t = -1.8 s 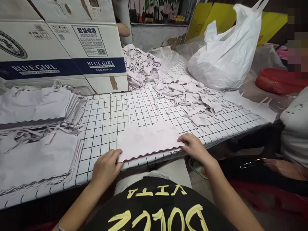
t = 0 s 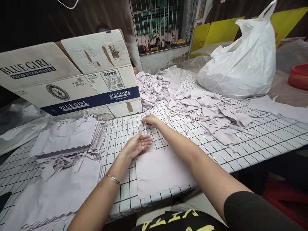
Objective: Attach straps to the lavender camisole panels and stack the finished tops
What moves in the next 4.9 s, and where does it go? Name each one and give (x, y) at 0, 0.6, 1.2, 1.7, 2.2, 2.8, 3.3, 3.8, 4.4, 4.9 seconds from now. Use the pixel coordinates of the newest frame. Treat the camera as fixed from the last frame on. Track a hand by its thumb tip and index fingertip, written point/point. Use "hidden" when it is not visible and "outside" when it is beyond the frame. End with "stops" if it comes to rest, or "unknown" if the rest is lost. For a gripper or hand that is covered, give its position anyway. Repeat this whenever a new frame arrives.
lavender scalloped camisole: (163, 169) (167, 169) (167, 170) (165, 170) (164, 169) (167, 170) (165, 173) (169, 173) (168, 170) (168, 169)
left hand: (143, 132)/(151, 138) (138, 128)/(151, 129) (147, 130)/(158, 136) (157, 138)/(155, 137) (143, 139)/(144, 136) (147, 149)/(148, 148) (155, 163)/(151, 158) (157, 162)/(156, 161) stops
right hand: (142, 122)/(143, 122) (159, 136)/(155, 137) (155, 138)/(156, 137) (154, 130)/(156, 131) (148, 128)/(147, 127) (149, 136)/(152, 140) (155, 144)/(159, 142) (158, 152)/(160, 151) (157, 158)/(160, 158) (158, 158)/(160, 158)

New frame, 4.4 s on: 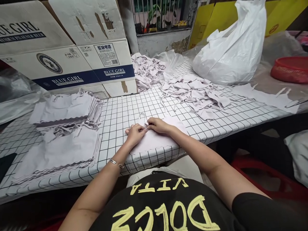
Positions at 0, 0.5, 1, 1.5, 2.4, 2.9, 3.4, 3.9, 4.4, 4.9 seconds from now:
left hand: (147, 130)/(146, 131) (147, 129)/(145, 131) (146, 129)/(144, 132) (139, 151)/(139, 137) (182, 145)/(185, 132) (170, 109)/(174, 106) (168, 104)/(172, 106) (167, 129)/(164, 128) stops
right hand: (148, 127)/(150, 127) (148, 127)/(150, 127) (145, 128)/(147, 128) (152, 131)/(149, 121) (163, 84)/(165, 84) (178, 118)/(174, 116) (170, 123)/(170, 126) (171, 113)/(173, 115) (169, 122)/(171, 120) (168, 126)/(169, 123)

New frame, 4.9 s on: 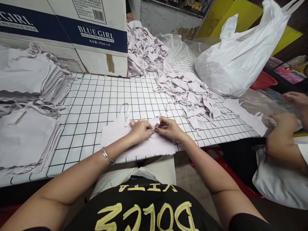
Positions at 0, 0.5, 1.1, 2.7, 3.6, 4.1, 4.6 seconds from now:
lavender scalloped camisole: (138, 139) (138, 139) (138, 139) hidden outside outside outside
right hand: (156, 130)/(158, 127) (156, 130)/(158, 128) (150, 123)/(153, 114) (8, 36)/(2, 35) (14, 149)/(16, 144) (45, 87)/(28, 66) (190, 94)/(188, 93)

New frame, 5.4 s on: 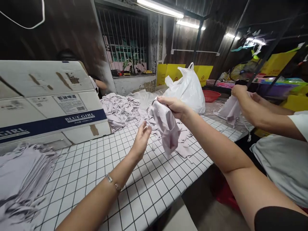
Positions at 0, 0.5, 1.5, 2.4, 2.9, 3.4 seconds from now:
lavender scalloped camisole: (165, 125) (138, 137) (130, 176) (127, 155) (82, 113) (127, 177)
left hand: (152, 128)/(149, 121) (118, 134)/(117, 135) (123, 180)/(120, 180) (84, 165)/(78, 169) (40, 82)/(28, 92) (165, 177)/(171, 183)
right hand: (156, 98)/(158, 101) (147, 122)/(150, 119) (132, 173)/(128, 167) (156, 146)/(157, 140) (109, 133)/(117, 132) unknown

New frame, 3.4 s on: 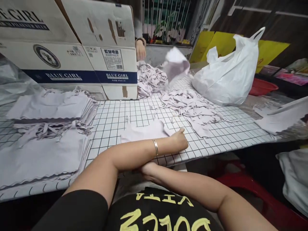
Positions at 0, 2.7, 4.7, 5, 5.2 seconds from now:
lavender scalloped camisole: (147, 135) (180, 132) stops
lavender scalloped camisole: hidden (213, 112) (244, 82) (239, 82) (232, 124)

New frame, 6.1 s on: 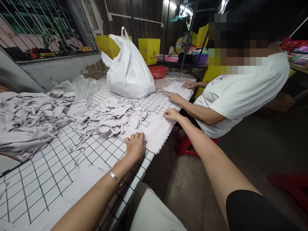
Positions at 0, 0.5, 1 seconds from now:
lavender scalloped camisole: (155, 132) (151, 136) (147, 139)
left hand: (145, 140)/(145, 136) (153, 156)/(153, 144) outside
right hand: (165, 116)/(163, 114) (160, 125)/(153, 127) (116, 165)/(103, 168)

